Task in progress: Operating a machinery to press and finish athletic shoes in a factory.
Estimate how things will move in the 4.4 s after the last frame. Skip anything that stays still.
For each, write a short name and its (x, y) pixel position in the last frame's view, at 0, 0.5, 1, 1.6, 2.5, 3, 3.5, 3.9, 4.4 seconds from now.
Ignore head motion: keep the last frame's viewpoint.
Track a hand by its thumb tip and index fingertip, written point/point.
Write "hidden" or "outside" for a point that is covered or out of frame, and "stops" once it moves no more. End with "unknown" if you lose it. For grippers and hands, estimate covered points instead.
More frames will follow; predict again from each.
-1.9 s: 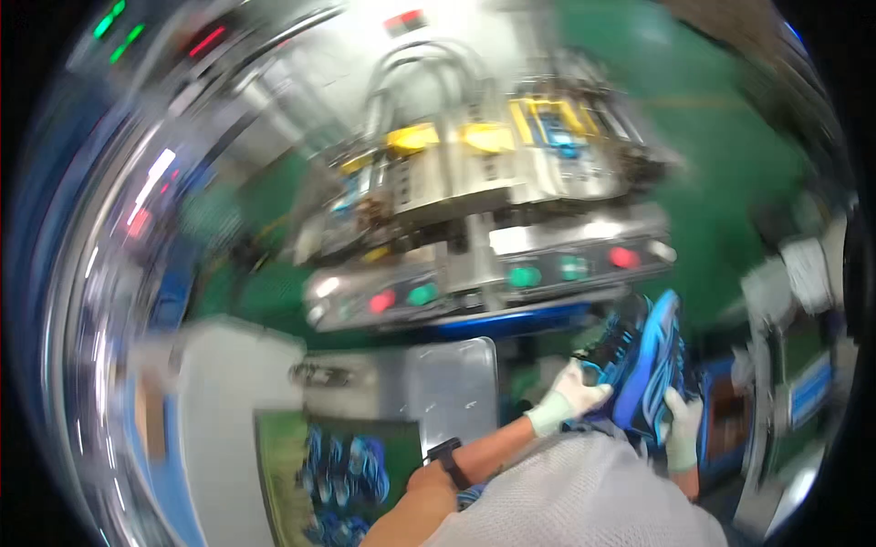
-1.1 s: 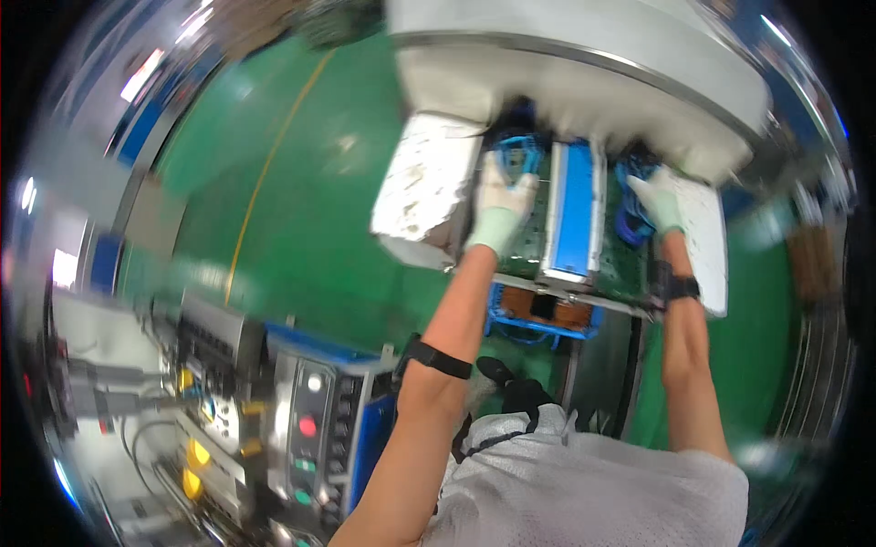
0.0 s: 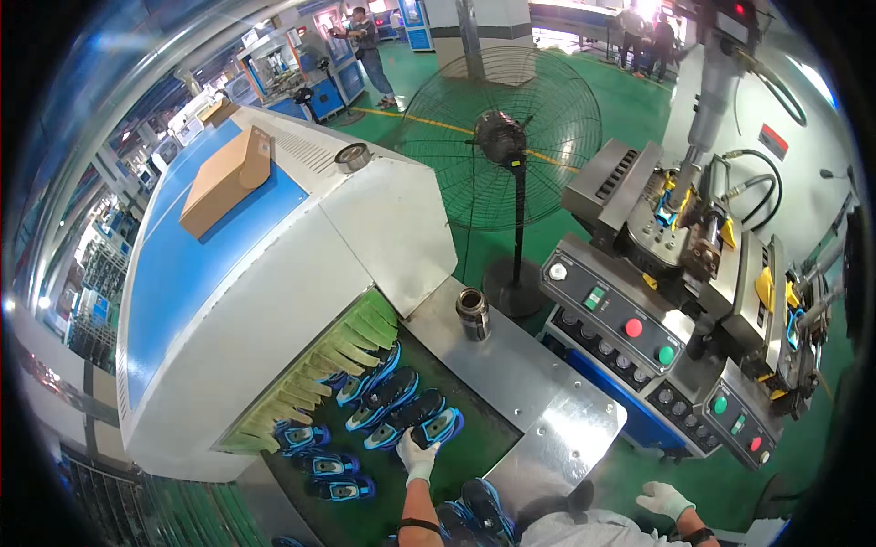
black and blue athletic shoe: (434, 429) (498, 450) (721, 391) (749, 358) (698, 244) (628, 242) (640, 244) (659, 217) (659, 217)
black and blue athletic shoe: (668, 208) (668, 208) (668, 208) (653, 227) (598, 304) (499, 491) (504, 488) (506, 479) (506, 479)
left hand: (439, 443)/(413, 427) (517, 464)/(521, 435) (631, 326)/(626, 285) (644, 227)/(627, 206) (567, 317)/(559, 320) (508, 508)/(491, 510) (530, 503)/(502, 507) (375, 495)/(345, 498) (354, 486)/(350, 487)
right hand: (636, 498)/(645, 486) (541, 465)/(538, 430) (716, 416)/(705, 404) (749, 407)/(735, 387) (700, 249)/(692, 247) (641, 224)/(642, 226) (637, 228)/(641, 216) (639, 367)/(643, 327) (540, 477)/(546, 443)

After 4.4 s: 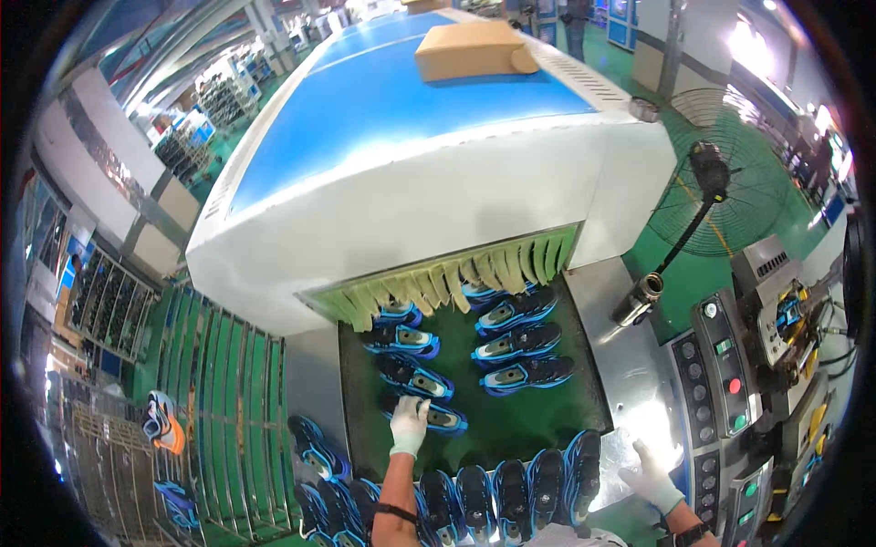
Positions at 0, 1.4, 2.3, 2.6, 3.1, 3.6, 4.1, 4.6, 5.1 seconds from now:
black and blue athletic shoe: (580, 472) (580, 472) (580, 472) (580, 472) (580, 472) (586, 444) (683, 540) hidden hidden
black and blue athletic shoe: (431, 416) hidden (789, 461) (785, 474) hidden hidden hidden hidden hidden
black and blue athletic shoe: hidden (789, 463) (697, 473) (617, 464) (634, 453) (629, 446) outside hidden hidden
left hand: (431, 405)/(423, 404) (788, 468)/(801, 437) (673, 488)/(667, 460) (605, 484)/(586, 465) (615, 498)/(600, 474) (593, 477)/(573, 456) outside/(672, 540) unknown

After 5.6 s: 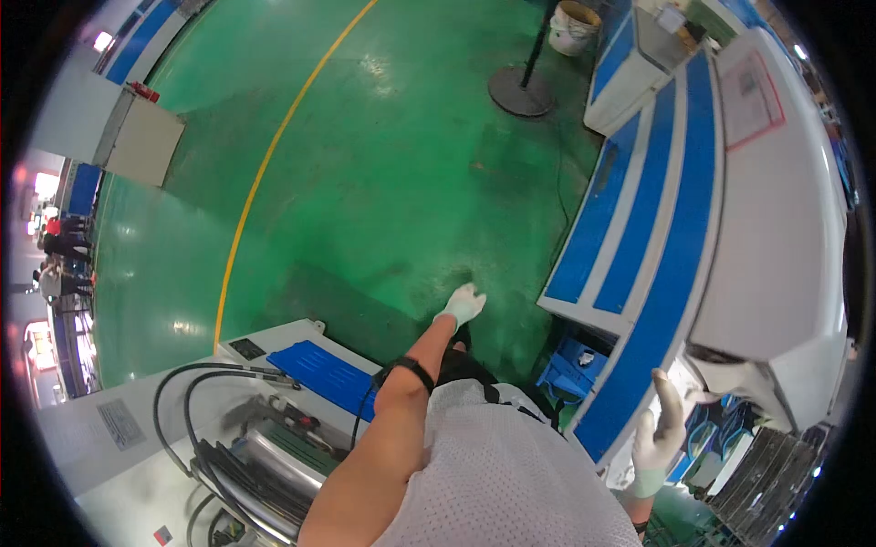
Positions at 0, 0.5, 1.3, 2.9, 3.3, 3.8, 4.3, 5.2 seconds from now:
left hand: (482, 295)/(472, 288) (326, 260)/(322, 262) (202, 290)/(208, 296) (184, 464)/(191, 465) (198, 480)/(204, 480) (214, 541)/(219, 542) outside/(225, 546) outside
right hand: (646, 414)/(660, 379) (483, 213)/(486, 214) (261, 183)/(262, 181) (166, 409)/(165, 408) (167, 474)/(167, 470) (182, 485)/(182, 483) (205, 541)/(205, 539) outside

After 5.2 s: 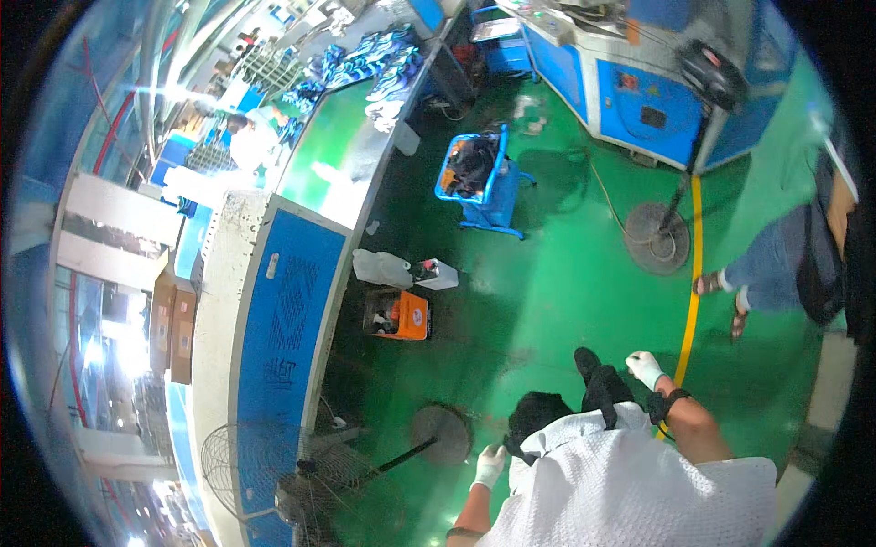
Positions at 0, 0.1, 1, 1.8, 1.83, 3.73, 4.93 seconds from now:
left hand: (504, 445)/(501, 445) (493, 431)/(490, 431) (378, 302)/(371, 306) (430, 262)/(432, 273) (428, 260)/(430, 272) (624, 526)/(627, 519) outside
right hand: (627, 359)/(628, 360) (613, 330)/(614, 332) (443, 236)/(448, 238) (459, 235)/(462, 238) (460, 235)/(463, 239) (482, 505)/(480, 496) outside

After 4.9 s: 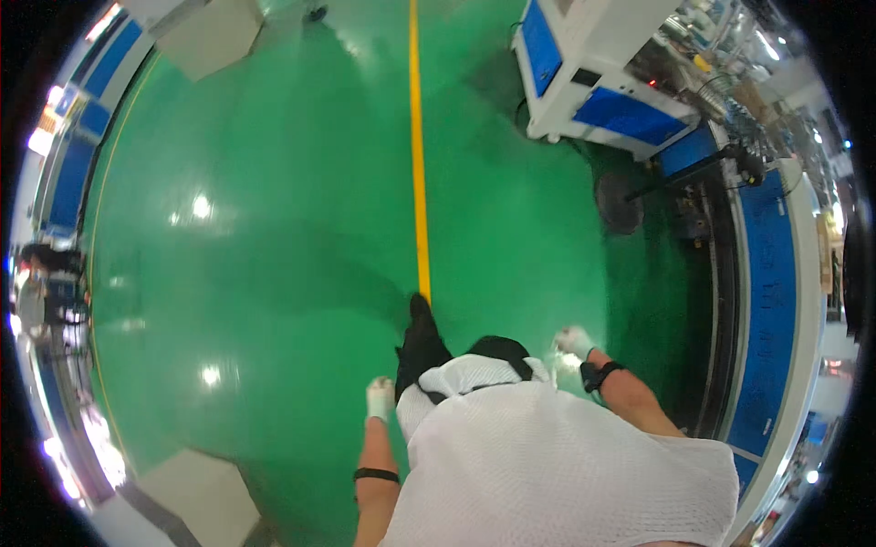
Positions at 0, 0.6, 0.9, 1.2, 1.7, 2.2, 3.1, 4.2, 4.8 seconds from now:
left hand: (383, 382)/(380, 381) (332, 155)/(330, 160) (355, 109)/(357, 115) (359, 34)/(356, 39) outside outside outside (661, 31)/(659, 32) (736, 106)/(736, 109)
right hand: (551, 335)/(553, 337) (473, 131)/(477, 139) (458, 35)/(461, 42) (462, 30)/(467, 38) outside outside (620, 3)/(618, 7) (681, 70)/(677, 73) (694, 74)/(690, 76)

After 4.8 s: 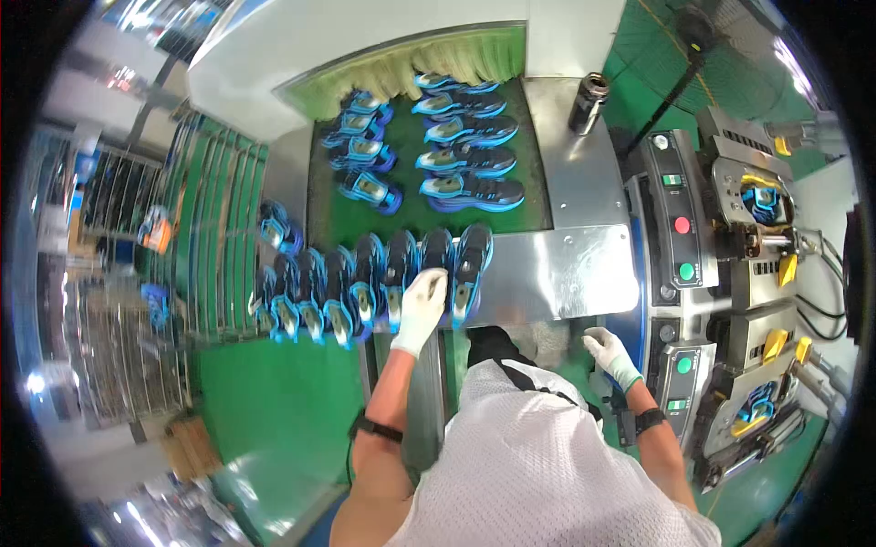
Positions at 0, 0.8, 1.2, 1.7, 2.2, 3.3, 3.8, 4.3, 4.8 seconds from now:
black and blue athletic shoe: (762, 202) (762, 202) (762, 202) (754, 197) (728, 168) (507, 253) (508, 274) stops
black and blue athletic shoe: (469, 193) (541, 184) (698, 257) (726, 404) (787, 256) (753, 187) (774, 183) stops
black and blue athletic shoe: (367, 190) (367, 190) (367, 190) (367, 190) (367, 190) (367, 190) (368, 199) (418, 192) (703, 334)
left hand: (444, 285)/(442, 277) (521, 193)/(529, 162) (719, 224)/(732, 213) (756, 206)/(759, 179) (722, 170)/(721, 134) (520, 276)/(491, 251) (364, 191)/(357, 185) (386, 164)/(394, 172) (713, 368)/(726, 371)
right hand: (590, 341)/(591, 336) (608, 313)/(605, 312) (705, 300)/(677, 269) (709, 443)/(711, 416) (788, 275)/(784, 263) (741, 193)/(760, 189) (654, 287)/(679, 258) (540, 259)/(563, 226) (660, 362)/(672, 361)

